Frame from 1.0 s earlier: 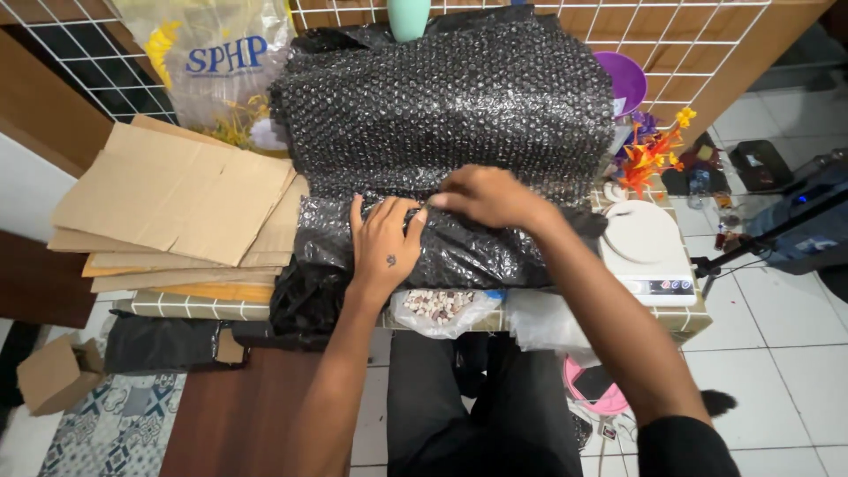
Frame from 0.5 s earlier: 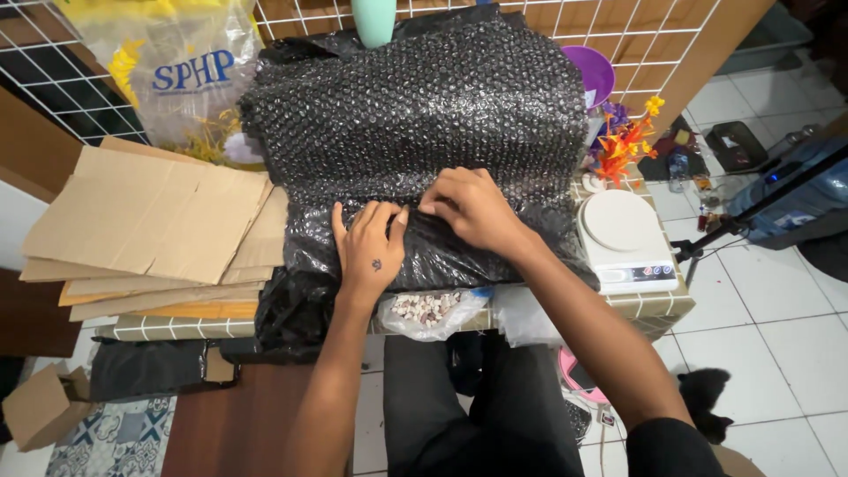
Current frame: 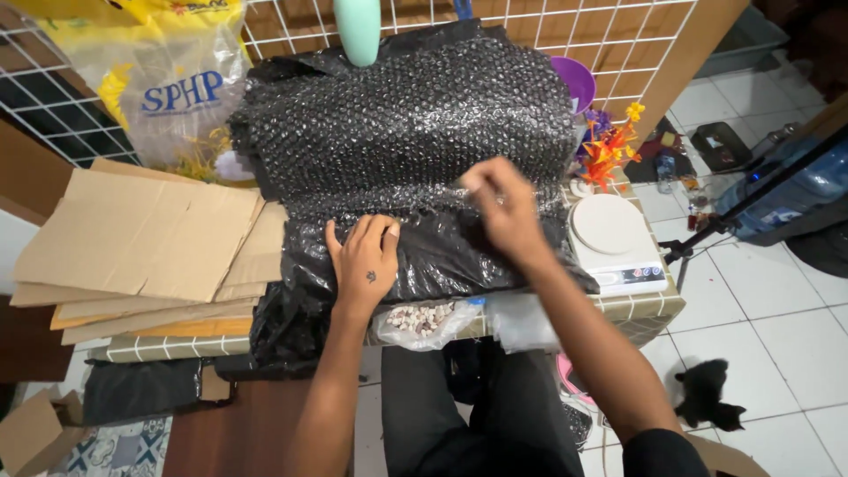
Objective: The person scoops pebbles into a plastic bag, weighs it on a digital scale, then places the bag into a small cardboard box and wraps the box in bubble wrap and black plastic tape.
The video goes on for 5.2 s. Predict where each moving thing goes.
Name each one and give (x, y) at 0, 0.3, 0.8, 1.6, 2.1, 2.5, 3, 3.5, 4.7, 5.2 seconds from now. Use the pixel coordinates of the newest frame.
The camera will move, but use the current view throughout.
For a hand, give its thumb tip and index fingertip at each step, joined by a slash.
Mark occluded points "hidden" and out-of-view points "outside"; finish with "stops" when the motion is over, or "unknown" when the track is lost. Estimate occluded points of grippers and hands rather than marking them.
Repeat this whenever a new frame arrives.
black bubble wrap package: (427, 257) (433, 256) (447, 254) (435, 257) (428, 262) (433, 261) (432, 263) (431, 259) (426, 260) (436, 258)
strip of clear tape: (458, 187) (591, 182) (694, 280) (680, 270) hidden hidden hidden hidden hidden hidden
left hand: (398, 228)/(395, 229) (399, 229)/(396, 229) (403, 231)/(397, 229) (401, 225)/(401, 218) (403, 231)/(396, 235) (408, 229)/(404, 236) (410, 222)/(399, 224) (324, 296)/(315, 297) (283, 281)/(276, 280) (463, 221)/(452, 199)
right hand: (462, 185)/(461, 187) (605, 178)/(606, 175) (691, 275)/(693, 278) (689, 264)/(686, 266) (459, 235)/(461, 213) (463, 223)/(471, 216) (465, 220)/(478, 210) (470, 220)/(483, 208) (467, 223)/(481, 210) (475, 213)/(485, 209)

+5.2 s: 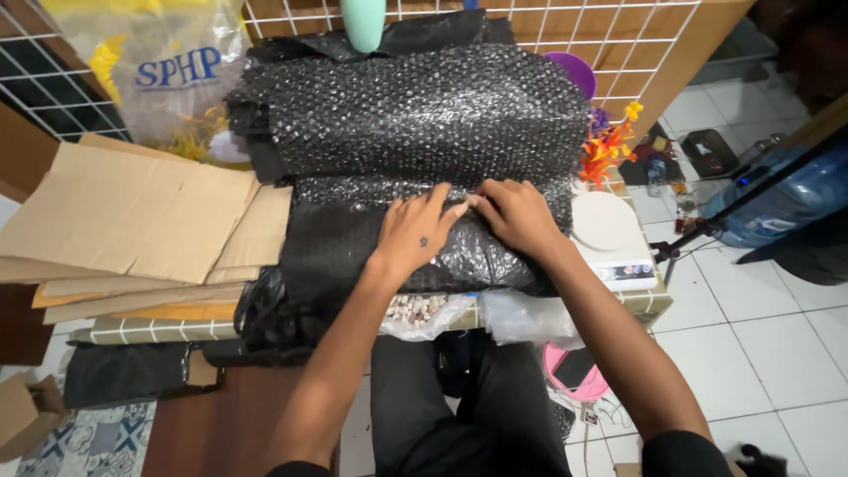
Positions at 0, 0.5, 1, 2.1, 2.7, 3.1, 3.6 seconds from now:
left hand: (459, 210)/(448, 188) (467, 211)/(442, 204) (478, 214)/(468, 195) (492, 216)/(478, 194) (480, 244)/(474, 227) (487, 237)/(481, 229) (486, 243)/(473, 238)
right hand: (471, 203)/(481, 200) (492, 208)/(508, 207) (492, 206)/(508, 206) (550, 213)/(550, 198) (509, 204)/(494, 190) (481, 206)/(474, 182) (535, 221)/(529, 179)

